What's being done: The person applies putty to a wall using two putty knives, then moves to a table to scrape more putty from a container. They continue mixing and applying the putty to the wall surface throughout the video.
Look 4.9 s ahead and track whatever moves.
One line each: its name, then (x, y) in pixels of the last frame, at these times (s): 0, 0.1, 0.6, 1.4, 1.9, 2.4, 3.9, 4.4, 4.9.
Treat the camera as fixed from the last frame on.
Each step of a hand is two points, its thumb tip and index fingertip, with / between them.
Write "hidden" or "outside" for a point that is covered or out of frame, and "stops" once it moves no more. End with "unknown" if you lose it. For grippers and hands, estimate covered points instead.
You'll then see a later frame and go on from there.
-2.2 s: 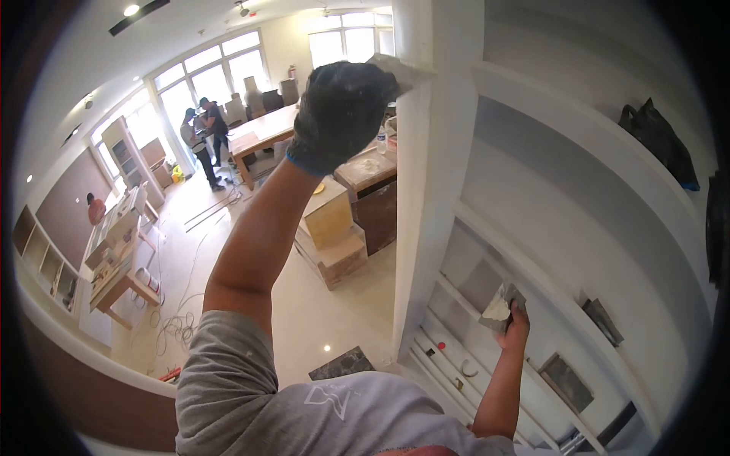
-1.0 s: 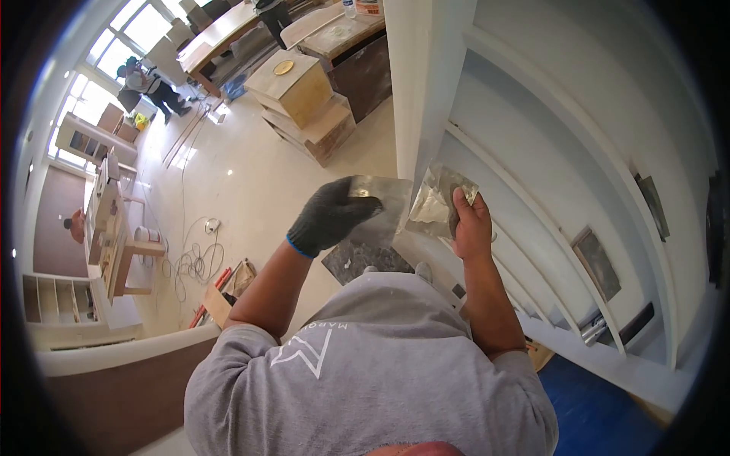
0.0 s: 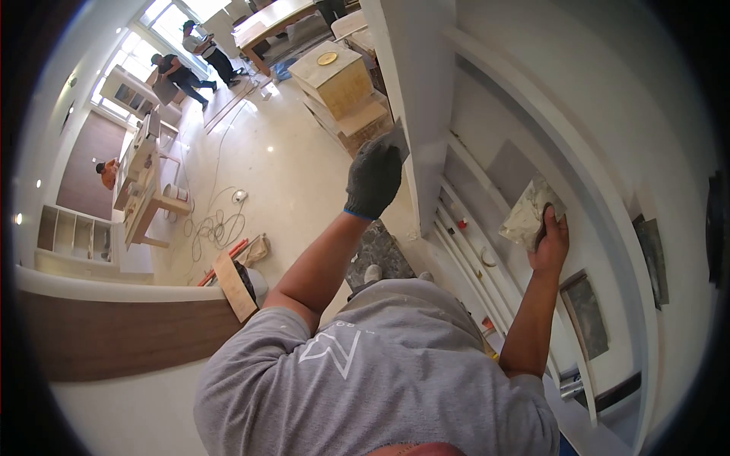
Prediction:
flat steel putty scraper blade: (396, 141) (398, 144) (403, 131) (402, 152) (396, 167) (409, 145) (411, 162) (404, 124) (408, 164)
left hand: (394, 152)/(394, 143) (396, 157)/(395, 149) (401, 141)/(398, 141) (398, 166)/(395, 166) (393, 175)/(390, 177) (403, 158)/(400, 158) (405, 173)/(404, 169) (396, 139)/(393, 133) (399, 174)/(400, 170)

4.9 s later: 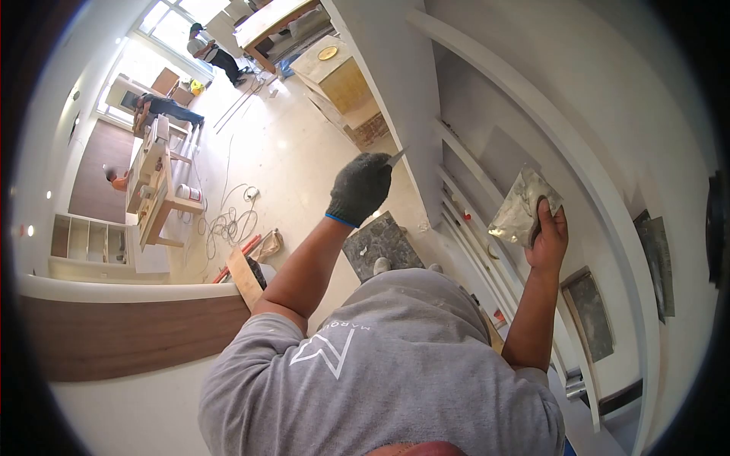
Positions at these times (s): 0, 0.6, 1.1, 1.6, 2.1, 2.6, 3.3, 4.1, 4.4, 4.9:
flat steel putty scraper blade: (395, 158) (391, 141) (383, 151) (379, 177) (365, 208) (374, 185) (389, 159) (385, 129) (388, 146) (397, 149)
steel scraper blade loaded with putty: (525, 207) (525, 207) (525, 209) (483, 213) (418, 204) (451, 206) (517, 198) stops
left hand: (385, 169)/(387, 165) (385, 153)/(384, 151) (372, 156)/(375, 153) (364, 159)/(359, 137) (361, 197)/(354, 182) (371, 185)/(365, 177) (384, 166)/(382, 163) (380, 144)/(379, 138) (381, 151)/(379, 147) (391, 161)/(388, 162)
right hand: (547, 203)/(539, 189) (548, 202)/(540, 186) (547, 202)/(540, 186) (506, 196)/(488, 182) (441, 182)/(423, 177) (469, 193)/(463, 183) (534, 190)/(527, 180) stops

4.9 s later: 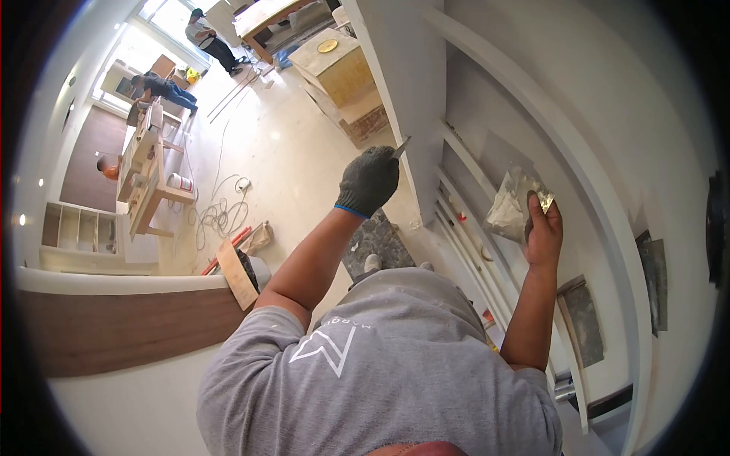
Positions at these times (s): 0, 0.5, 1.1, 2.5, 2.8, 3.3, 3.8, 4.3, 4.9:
flat steel putty scraper blade: (400, 149) (394, 126) (389, 148) (394, 144) (389, 154) (400, 130) (402, 143) (397, 134) (389, 138)
left hand: (394, 162)/(391, 162) (386, 141)/(383, 140) (379, 155)/(375, 153) (383, 149)/(383, 148) (380, 159)/(377, 157) (392, 142)/(388, 143) (393, 152)/(392, 152) (391, 147)/(389, 147) (374, 149)/(377, 144)

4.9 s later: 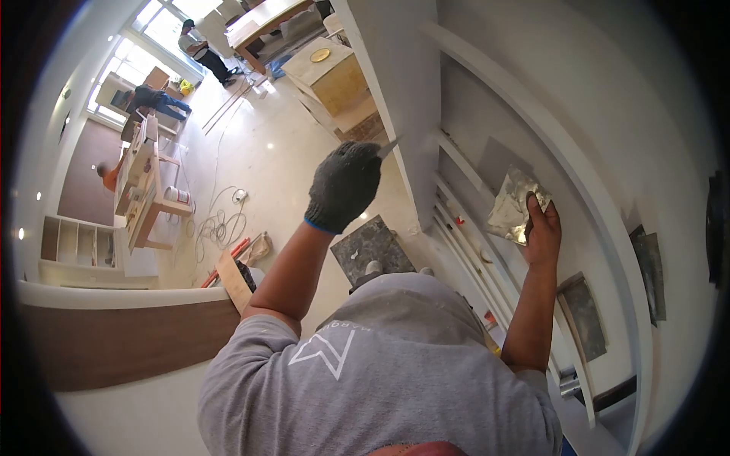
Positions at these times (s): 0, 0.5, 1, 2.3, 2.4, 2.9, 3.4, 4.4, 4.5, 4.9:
flat steel putty scraper blade: (388, 148) (381, 144) (354, 168) (376, 215) (380, 225) (386, 200) (402, 179) (401, 159) (403, 165) (404, 166)
steel scraper blade loaded with putty: (518, 206) (519, 211) (443, 218) (427, 225) (416, 228) (448, 216) (510, 208) stops
left hand: (374, 159)/(377, 154) (368, 152)/(371, 148) (343, 144)/(350, 143) (368, 192)/(377, 191) (377, 198)/(383, 197) (384, 201)/(382, 195) (397, 182)/(391, 183) (396, 172)/(395, 168) (397, 176)/(397, 171) (397, 177)/(397, 175)
right hand: (534, 198)/(529, 189) (535, 205)/(532, 194) (462, 204)/(456, 191) (445, 211)/(432, 201) (434, 208)/(421, 199) (463, 207)/(456, 198) (533, 200)/(524, 187) stops

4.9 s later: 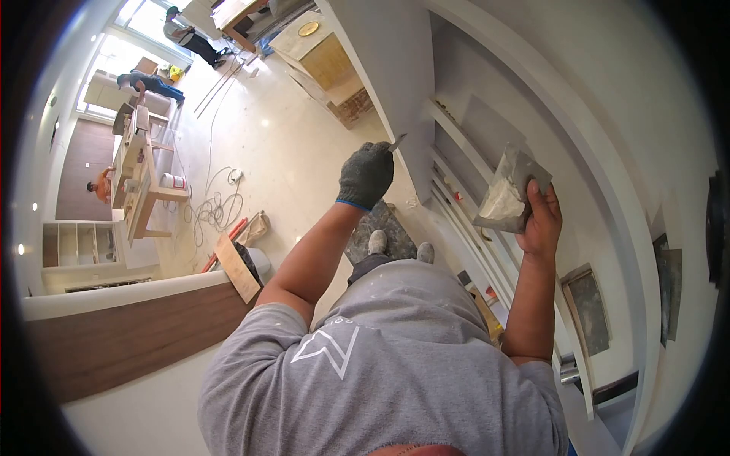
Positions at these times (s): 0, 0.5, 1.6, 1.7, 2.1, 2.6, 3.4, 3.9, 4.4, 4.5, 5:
flat steel putty scraper blade: (396, 144) (386, 159) (392, 221) (393, 216) (381, 162) (331, 155) (246, 236) (208, 232) (223, 200) (221, 186) hidden
steel scraper blade loaded with putty: (511, 190) (511, 188) (418, 223) (422, 213) (524, 194) (511, 201) (288, 202) (230, 210) (234, 197) (234, 183) (260, 160)
left hand: (388, 155)/(388, 153) (377, 165)/(378, 162) (382, 185)/(390, 181) (387, 194)/(390, 190) (379, 172)/(379, 160) (321, 152)/(328, 149) (239, 242)/(242, 234) (215, 238)/(211, 231) (228, 212)/(226, 206) (230, 199)/(227, 194) (242, 184)/(251, 180)
right hand: (537, 183)/(527, 169) (536, 182)/(527, 167) (440, 199)/(426, 196) (443, 196)/(427, 190) (543, 186)/(529, 168) (531, 189)/(518, 171) (300, 185)/(294, 183) (238, 214)/(239, 210) (237, 210)/(243, 212) (239, 194)/(242, 202) (269, 176)/(235, 187)

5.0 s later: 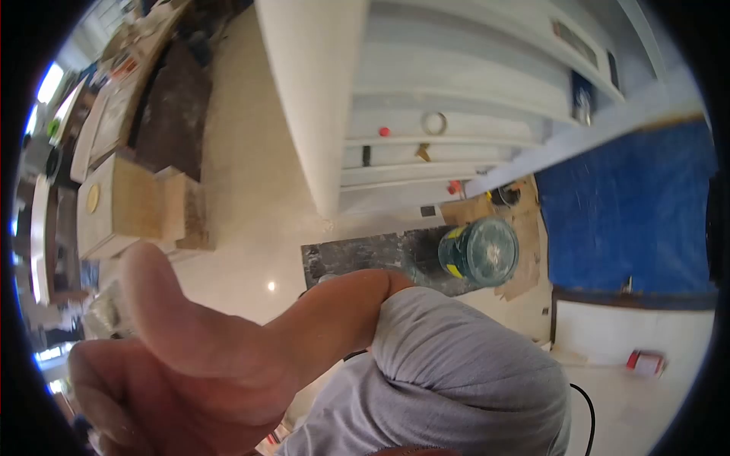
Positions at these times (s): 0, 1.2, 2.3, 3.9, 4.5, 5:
flat steel putty scraper blade: hidden (265, 439) (257, 356) (276, 229) (397, 333) (467, 307)
steel scraper blade loaded with putty: (107, 310) (272, 431) (269, 363) (281, 249) (406, 322) (470, 296)
low bench with dark marbled top: (388, 262) (388, 262) (389, 266) (401, 237) stops
left hand: (148, 406)/(142, 377) (277, 436)/(276, 431) (262, 369)/(257, 364) (269, 237)/(280, 223) (393, 317)/(404, 305) (461, 293)/(464, 283)

